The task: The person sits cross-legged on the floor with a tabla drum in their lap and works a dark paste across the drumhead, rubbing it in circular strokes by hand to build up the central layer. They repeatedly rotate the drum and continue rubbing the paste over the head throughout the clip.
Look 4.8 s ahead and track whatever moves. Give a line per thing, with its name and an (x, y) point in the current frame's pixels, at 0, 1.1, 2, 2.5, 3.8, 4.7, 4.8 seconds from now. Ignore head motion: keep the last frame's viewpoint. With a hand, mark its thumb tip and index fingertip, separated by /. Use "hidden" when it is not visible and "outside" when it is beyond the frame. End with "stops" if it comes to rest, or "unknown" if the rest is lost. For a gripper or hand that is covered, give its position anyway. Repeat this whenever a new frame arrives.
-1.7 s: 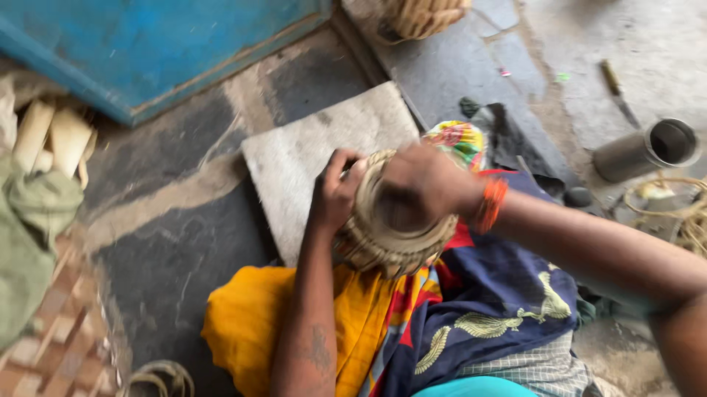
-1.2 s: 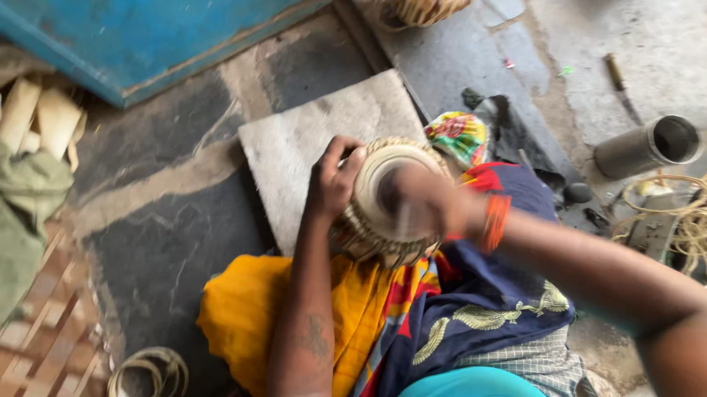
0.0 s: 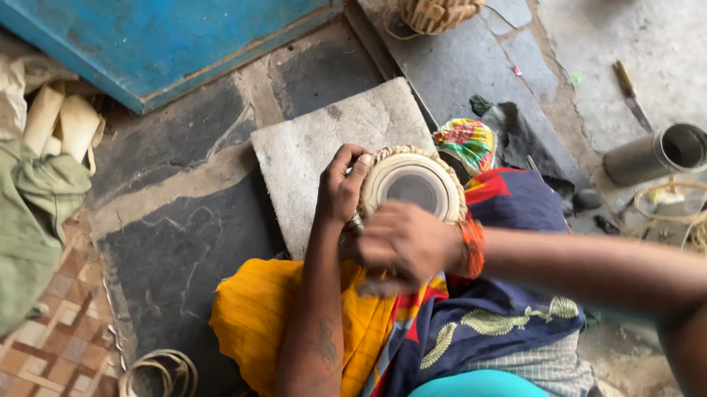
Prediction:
small laced tabla drum: (407, 206) (400, 212) (393, 205) (359, 191) (391, 191) (381, 198) (374, 188)
left hand: (364, 158)/(367, 160) (355, 165)/(358, 159) (379, 170)/(371, 166) (369, 126)/(369, 122) (389, 125)/(390, 128) (380, 133)/(383, 129) (382, 130)/(385, 126)
right hand: (386, 184)/(389, 167) (354, 207)/(354, 180) (407, 166)/(415, 130) (402, 168)/(384, 145) (433, 235)/(436, 163) (401, 238)/(423, 176) (401, 239)/(425, 175)

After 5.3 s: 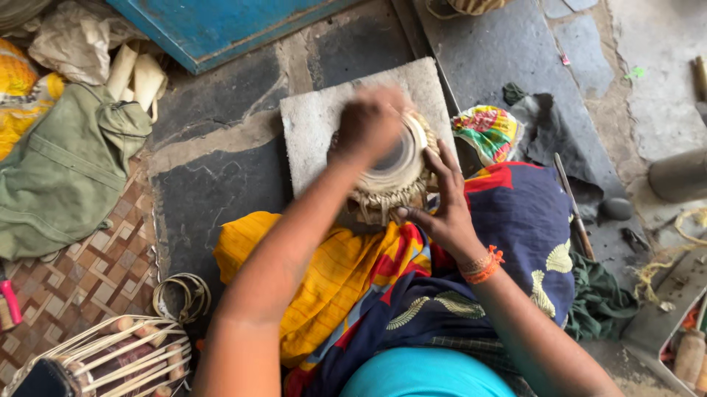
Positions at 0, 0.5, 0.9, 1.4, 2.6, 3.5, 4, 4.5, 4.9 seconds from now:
small laced tabla drum: (384, 170) (400, 170) (379, 166) stops
left hand: (397, 102)/(402, 107) (404, 105)/(401, 114) (405, 105)/(404, 103) (402, 96)/(401, 84) (405, 91)/(404, 86) (398, 115)/(397, 113) (391, 110)/(391, 110) (399, 116)/(400, 117) (400, 98)/(401, 99)
right hand: (400, 212)/(426, 153) (449, 221)/(467, 158) (391, 205)/(419, 136) (393, 205)/(430, 132) (397, 207)/(427, 139) (396, 205)/(431, 133) stops

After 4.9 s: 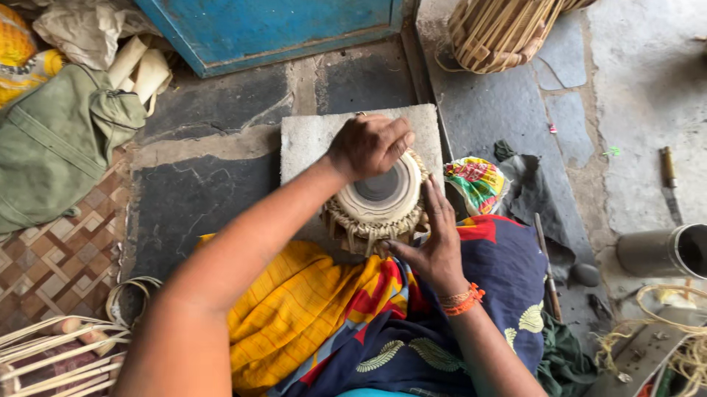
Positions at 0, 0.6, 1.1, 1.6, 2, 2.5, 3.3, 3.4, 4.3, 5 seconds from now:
left hand: (401, 142)/(402, 142) (403, 135)/(403, 138) (409, 147)/(411, 148) (420, 156)/(424, 152) (421, 144)/(424, 140) (427, 157)/(430, 152) (430, 157)/(424, 151) (433, 174)/(431, 164) (403, 169)/(404, 164) (401, 158)/(403, 154)

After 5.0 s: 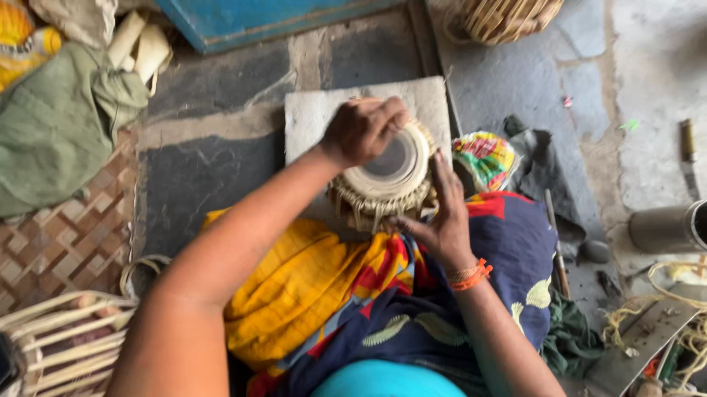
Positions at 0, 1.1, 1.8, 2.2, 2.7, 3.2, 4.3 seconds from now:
small laced tabla drum: (383, 173) (382, 172) (398, 179) (400, 182) (406, 191) (415, 196) (408, 192)
left hand: (406, 131)/(409, 127) (435, 127)/(446, 121) (451, 125)/(453, 103) (394, 115)/(406, 109) (394, 128)/(391, 126) (400, 137)/(396, 133) (395, 147)/(403, 136)
right hand: (391, 217)/(437, 154) (397, 221)/(440, 163) (430, 199)/(456, 151) (404, 147)/(419, 140) (403, 159)/(410, 145) (417, 143)/(433, 138) (369, 226)/(379, 206)

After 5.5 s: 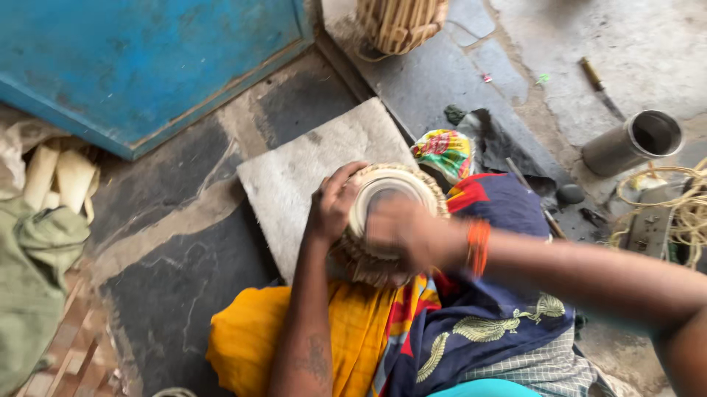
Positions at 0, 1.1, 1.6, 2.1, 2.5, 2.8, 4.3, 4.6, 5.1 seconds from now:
dark rubbing stone: hidden (387, 177) (382, 174) (377, 171) hidden hidden (367, 156) (354, 159) (352, 163)
left hand: (357, 180)/(364, 165) (367, 180)/(363, 161) (366, 182)/(363, 164) (362, 176)/(361, 160) (361, 177)/(363, 161) (359, 178)/(362, 162) (352, 169)/(357, 157) stops
right hand: (394, 256)/(381, 232) (385, 208)/(389, 194) (370, 274)/(388, 240) (384, 216)/(394, 192) (388, 241)/(370, 219) (385, 243)/(367, 224) (368, 195)/(373, 175) (358, 205)/(358, 191) (362, 242)/(353, 220)

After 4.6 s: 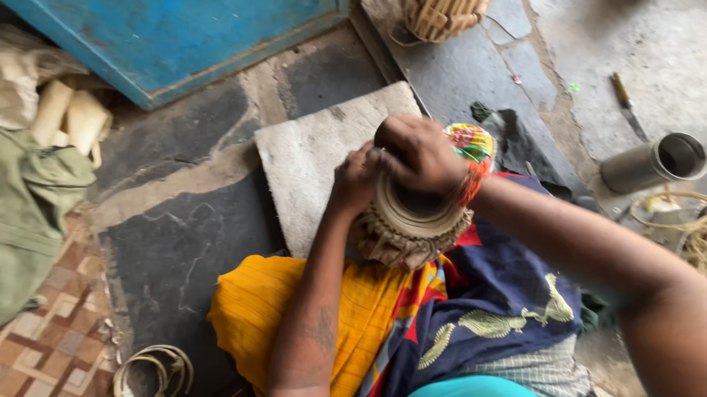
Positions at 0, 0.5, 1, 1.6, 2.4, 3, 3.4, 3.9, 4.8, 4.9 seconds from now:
dark rubbing stone: (384, 137) (382, 140) (380, 143) (388, 135) hidden hidden hidden hidden (412, 147) hidden
left hand: (376, 147)/(380, 138) (377, 151)/(390, 145) (382, 160)/(375, 136) (377, 152)/(377, 135) stops
right hand: (382, 185)/(384, 170) (384, 221)/(377, 197) (381, 185)/(386, 164) (372, 180)/(381, 168) (387, 178)/(380, 160) (395, 228)/(404, 203) (411, 248)/(411, 214) (408, 214)/(423, 194) (403, 201)/(410, 173) (404, 229)/(408, 201)

